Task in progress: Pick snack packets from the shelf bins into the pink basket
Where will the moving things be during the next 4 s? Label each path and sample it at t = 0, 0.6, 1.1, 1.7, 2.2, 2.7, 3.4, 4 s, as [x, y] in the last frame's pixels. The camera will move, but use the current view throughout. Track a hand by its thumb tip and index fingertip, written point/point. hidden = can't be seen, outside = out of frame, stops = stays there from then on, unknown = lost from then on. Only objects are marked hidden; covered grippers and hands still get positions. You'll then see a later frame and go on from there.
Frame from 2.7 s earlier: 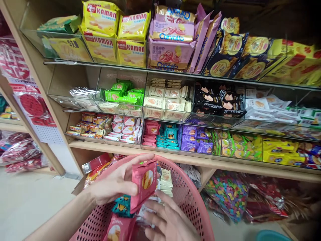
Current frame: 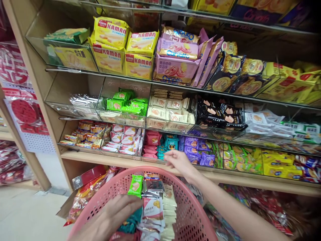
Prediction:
red snack packet: hidden [152, 138] [152, 137] [154, 138] [165, 146] [171, 159] [164, 196] [143, 202]
right hand: [165, 156]/[164, 157] [158, 133]/[159, 136] [159, 132]/[159, 135] [164, 128]/[162, 130] [173, 146]/[175, 150] [184, 157]/[183, 163] [168, 174]/[174, 181] [156, 203]/[152, 204]

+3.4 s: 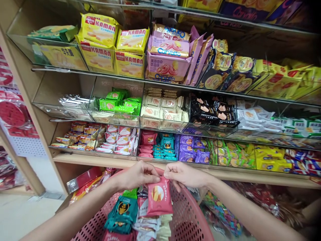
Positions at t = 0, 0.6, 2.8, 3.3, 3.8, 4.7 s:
red snack packet: [159, 196] [137, 204] outside stops
red snack packet: hidden hidden hidden [150, 141] [163, 167] [125, 234]
left hand: [163, 179]/[160, 184] [130, 186]/[122, 197] [155, 140]/[155, 133] [155, 142]/[154, 140] [169, 164]/[167, 164] [127, 212]/[129, 207]
right hand: [162, 174]/[168, 180] [150, 204]/[146, 204] unknown

